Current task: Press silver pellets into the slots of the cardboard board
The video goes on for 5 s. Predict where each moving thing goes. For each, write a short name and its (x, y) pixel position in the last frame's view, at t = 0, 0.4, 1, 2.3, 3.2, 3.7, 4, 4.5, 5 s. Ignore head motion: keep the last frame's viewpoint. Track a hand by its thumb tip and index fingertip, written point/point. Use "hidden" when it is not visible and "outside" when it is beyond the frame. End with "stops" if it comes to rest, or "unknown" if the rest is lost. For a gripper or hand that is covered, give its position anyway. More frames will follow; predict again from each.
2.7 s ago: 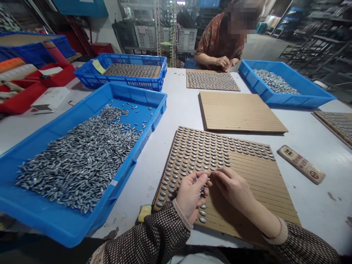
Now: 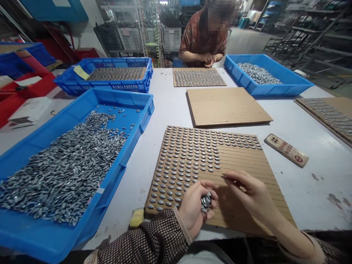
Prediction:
handful of silver pellets: (206, 202) (206, 202) (205, 204) (181, 178) (197, 198) (196, 197) (198, 196) (194, 194) (194, 192)
left hand: (210, 194)/(212, 186) (212, 186)/(214, 191) (210, 191)/(209, 186) (182, 167)/(181, 164) (207, 179)/(208, 188) (210, 183)/(208, 185) (211, 184)/(210, 186) (202, 176)/(201, 174) (207, 181)/(203, 184)
right hand: (229, 183)/(223, 179) (223, 174)/(218, 175) (224, 186)/(219, 185) (209, 178)/(203, 177) (215, 187)/(208, 184) (214, 192)/(207, 180) (220, 190)/(212, 185) (216, 178)/(210, 177) (217, 181)/(210, 178)

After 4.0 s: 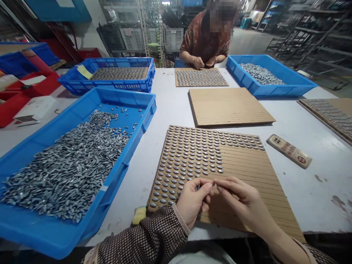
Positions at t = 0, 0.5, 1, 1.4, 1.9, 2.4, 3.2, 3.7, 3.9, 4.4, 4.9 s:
handful of silver pellets: (200, 194) (197, 193) (196, 191) (200, 191) (193, 186) (203, 195) (199, 205) (182, 217) (194, 229) (203, 226) (208, 227)
left hand: (214, 183)/(213, 186) (204, 175)/(204, 173) (210, 180)/(205, 183) (215, 185)/(209, 187) (198, 173)/(198, 171) (206, 180)/(211, 180) (215, 199)/(210, 199) (184, 202)/(189, 197) (198, 213)/(202, 210) (208, 215)/(208, 207) (216, 206)/(214, 213)
right hand: (223, 189)/(215, 184) (219, 177)/(212, 177) (219, 180)/(213, 177) (219, 191)/(216, 192) (228, 181)/(220, 178) (226, 189)/(217, 180) (223, 208)/(218, 209) (214, 184)/(205, 181) (214, 183)/(205, 180) (219, 191)/(212, 188) (230, 218)/(218, 217)

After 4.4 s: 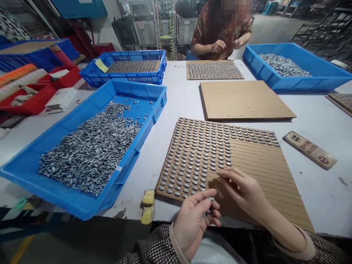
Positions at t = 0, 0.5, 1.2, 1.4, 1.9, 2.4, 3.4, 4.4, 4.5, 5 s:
handful of silver pellets: (207, 210) (212, 211) (218, 215) (216, 212) (221, 207) (220, 203) (221, 209) (195, 210) (197, 212) (206, 209)
left hand: (212, 200)/(213, 194) (221, 193)/(219, 200) (220, 196)/(221, 201) (215, 193)/(222, 195) (223, 189)/(229, 187) (232, 193)/(228, 196) (220, 188)/(229, 191) (194, 192)/(200, 195) (197, 194)/(203, 198) (219, 206)/(214, 202)
right hand: (225, 180)/(218, 177) (234, 205)/(223, 202) (228, 176)/(219, 173) (230, 175)/(221, 173) (231, 200)/(224, 201) (240, 200)/(233, 200) (239, 180)/(232, 177) (221, 177)/(214, 176) (218, 176)/(212, 175) (219, 177)/(210, 175)

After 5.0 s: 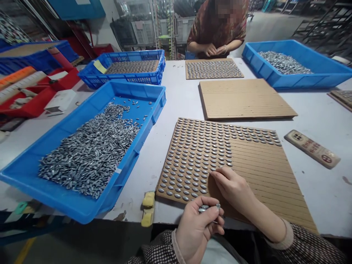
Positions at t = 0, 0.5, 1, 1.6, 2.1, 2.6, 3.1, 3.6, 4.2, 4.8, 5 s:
handful of silver pellets: (207, 211) (205, 205) (216, 214) (205, 227) (213, 225) (217, 214) (217, 208) (217, 222) (210, 208) (205, 211) (203, 208)
silver oval pellet: hidden hidden hidden hidden hidden hidden (232, 197) (230, 176) (232, 179) stops
left hand: (220, 208)/(215, 204) (217, 201)/(212, 197) (224, 199)/(230, 200) (206, 204)/(213, 208) (217, 208)/(218, 206) (219, 199)/(224, 194) (225, 198)/(225, 199) (220, 205)/(224, 204) (219, 201)/(217, 201) (222, 208)/(216, 208) (220, 205)/(215, 204)
right hand: (219, 177)/(211, 175) (223, 182)/(215, 178) (234, 207)/(222, 195) (231, 183)/(224, 181) (230, 181)/(220, 178) (234, 206)/(223, 201) (244, 203)/(235, 199) (238, 182)/(228, 179) (236, 213)/(228, 204) (230, 215)/(221, 214) (230, 214)/(220, 211)

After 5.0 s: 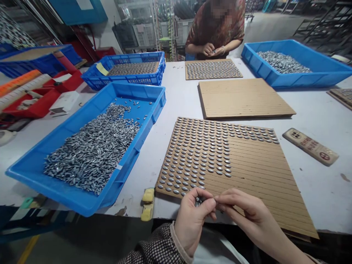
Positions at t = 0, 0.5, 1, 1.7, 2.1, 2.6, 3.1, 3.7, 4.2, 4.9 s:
handful of silver pellets: (200, 202) (196, 205) (203, 206) (211, 209) (215, 214) (215, 209) (213, 213) (212, 214) (212, 210) (215, 212)
left hand: (216, 199)/(211, 198) (199, 192)/(200, 192) (205, 193)/(211, 186) (222, 195)/(221, 204) (217, 202)/(217, 198) (219, 201)/(219, 195) (224, 199)/(222, 207) (219, 202)/(220, 196) (206, 186)/(222, 190) (218, 200)/(219, 205)
right hand: (226, 207)/(216, 205) (217, 182)/(208, 177) (219, 196)/(207, 188) (234, 208)/(225, 207) (227, 183)/(218, 179) (230, 190)/(222, 184) (237, 211)/(227, 210) (235, 184)/(227, 181) (234, 192)/(224, 184) (230, 207)/(217, 200)

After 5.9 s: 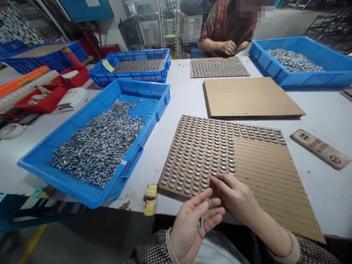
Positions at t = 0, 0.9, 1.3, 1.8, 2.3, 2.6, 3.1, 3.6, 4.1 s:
handful of silver pellets: (201, 219) (218, 216) (216, 221) (211, 211) (214, 217) (217, 223) (225, 223) (225, 220) (211, 225)
silver oval pellet: hidden hidden hidden hidden hidden hidden hidden (236, 198) (231, 182)
left hand: (208, 202)/(209, 193) (226, 212)/(228, 199) (220, 205)/(221, 202) (208, 187)/(215, 189) (213, 191)/(217, 188) (218, 199)/(220, 191) (232, 206)/(234, 210) (234, 205)/(229, 206) (217, 209)/(221, 203)
right hand: (219, 186)/(211, 180) (237, 200)/(229, 191) (228, 184)/(222, 182) (228, 184)/(222, 184) (224, 212)/(216, 210) (227, 219)/(219, 216) (242, 215)/(236, 215) (246, 205)/(240, 205) (241, 191)/(230, 186)

